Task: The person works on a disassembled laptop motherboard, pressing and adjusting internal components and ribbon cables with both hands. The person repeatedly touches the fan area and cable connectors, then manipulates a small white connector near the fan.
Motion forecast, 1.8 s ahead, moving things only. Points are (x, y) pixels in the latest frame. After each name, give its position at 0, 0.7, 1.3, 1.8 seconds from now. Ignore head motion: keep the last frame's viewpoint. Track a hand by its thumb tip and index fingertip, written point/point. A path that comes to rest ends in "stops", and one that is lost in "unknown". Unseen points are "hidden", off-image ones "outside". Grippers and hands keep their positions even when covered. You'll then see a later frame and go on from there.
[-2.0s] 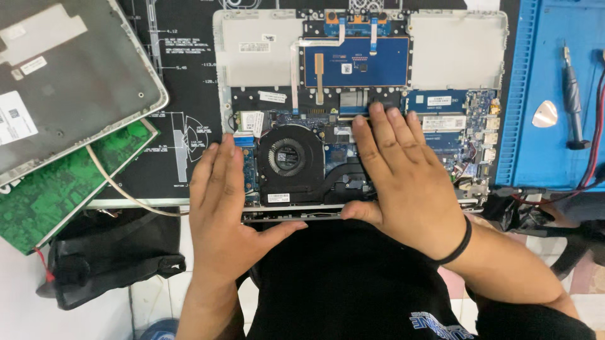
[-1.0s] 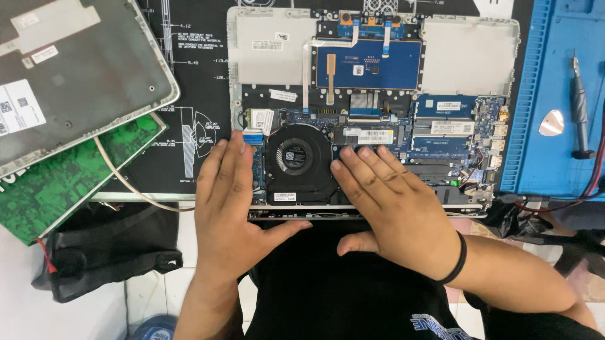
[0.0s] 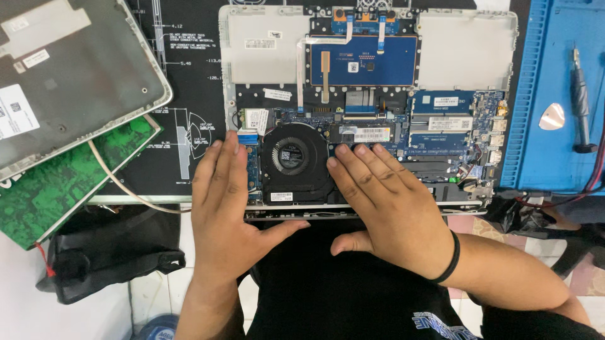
right hand: (328, 250)/(334, 161) (327, 252)/(332, 162) (330, 260)/(333, 174) (321, 262)/(326, 174)

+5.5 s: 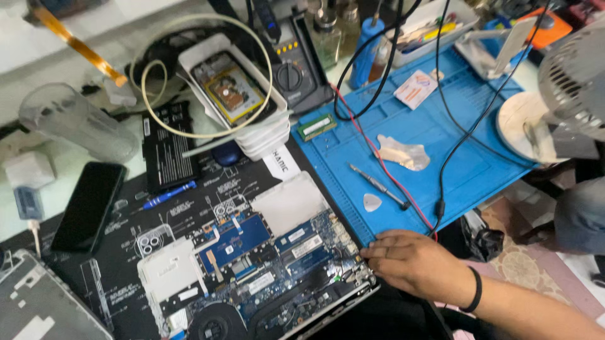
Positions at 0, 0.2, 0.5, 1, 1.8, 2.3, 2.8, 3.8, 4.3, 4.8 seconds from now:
right hand: (379, 275)/(373, 267) (389, 278)/(378, 269) (392, 274)/(390, 264) (411, 272)/(406, 261) (450, 298)/(452, 284) (436, 290)/(431, 277) (379, 292)/(367, 268) (377, 283)/(378, 271) (378, 235)/(382, 229) (390, 225)/(395, 221)

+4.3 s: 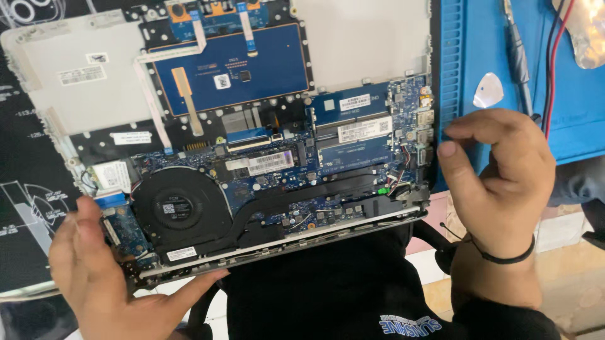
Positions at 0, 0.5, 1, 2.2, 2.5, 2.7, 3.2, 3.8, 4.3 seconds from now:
wide dark ribbon cable with blue tab: (242, 126) (242, 126) (242, 126) (242, 126) (242, 126) (242, 126) (242, 126) (252, 129) (254, 108)
left hand: (209, 273)/(83, 213) (237, 261)/(103, 205) (237, 258)/(115, 205) (239, 256)/(121, 202) (239, 256)/(120, 203) (240, 260)/(120, 201) (238, 258)/(119, 201) (236, 258)/(114, 203) (235, 256)/(114, 203)
right hand: (441, 142)/(459, 138) (453, 131)/(463, 128) (459, 133)/(462, 125) (289, 138)/(280, 118) (291, 134)/(289, 119) (293, 131)/(289, 117) (290, 137)/(282, 127) (270, 119)/(257, 107) (270, 143)/(257, 116)

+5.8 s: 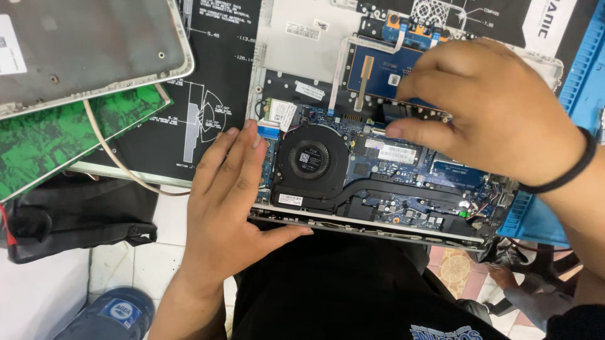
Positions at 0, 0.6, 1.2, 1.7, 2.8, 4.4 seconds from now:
left hand: (308, 226)/(259, 138) (307, 227)/(254, 139) (295, 228)/(240, 138) (261, 222)/(220, 131) (265, 222)/(215, 127) (262, 225)/(210, 128)
right hand: (393, 140)/(404, 98) (537, 208)/(547, 182) (484, 276)/(484, 243) (467, 233)/(464, 224) (528, 279)/(522, 274) (492, 247)/(492, 227)

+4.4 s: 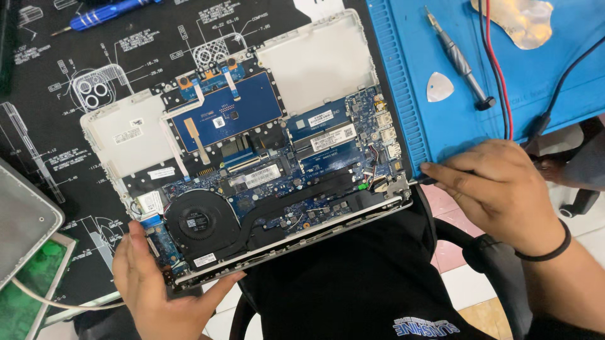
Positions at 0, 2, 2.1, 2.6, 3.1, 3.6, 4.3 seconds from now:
left hand: (235, 275)/(130, 229) (233, 226)/(138, 191) (246, 241)/(148, 206) (255, 255)/(115, 228) (259, 257)/(108, 225) (231, 262)/(134, 217) (77, 209)/(139, 155)
right hand: (444, 184)/(428, 169) (404, 165)/(404, 152) (416, 168)/(413, 153) (439, 159)/(438, 150) (446, 154)/(441, 144) (475, 152)/(472, 131) (448, 180)/(423, 171)

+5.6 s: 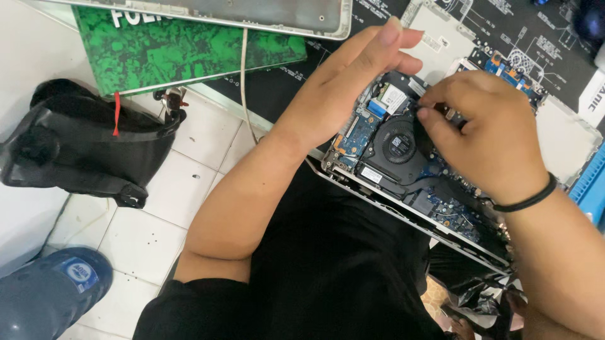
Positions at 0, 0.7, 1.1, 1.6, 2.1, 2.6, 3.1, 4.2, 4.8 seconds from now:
short white ribbon cable with blue tab: (385, 104) (377, 107) (384, 104) (384, 104) (378, 106) (378, 110) (378, 113) (374, 109) (373, 110)
left hand: (384, 37)/(416, 36) (379, 31)/(402, 17) (378, 40)/(402, 22) (371, 42)/(394, 27) (365, 42)/(379, 23) (386, 47)/(382, 11) (383, 149)/(370, 109) (380, 152)/(371, 119) (379, 147)/(367, 113)
right hand: (423, 113)/(427, 108) (391, 120)/(378, 108) (518, 99)/(517, 85) (466, 122)/(468, 113) (387, 111)/(380, 101) (379, 111)/(367, 89) (377, 107)/(367, 100) (376, 105)/(369, 99) (375, 106)/(372, 98)

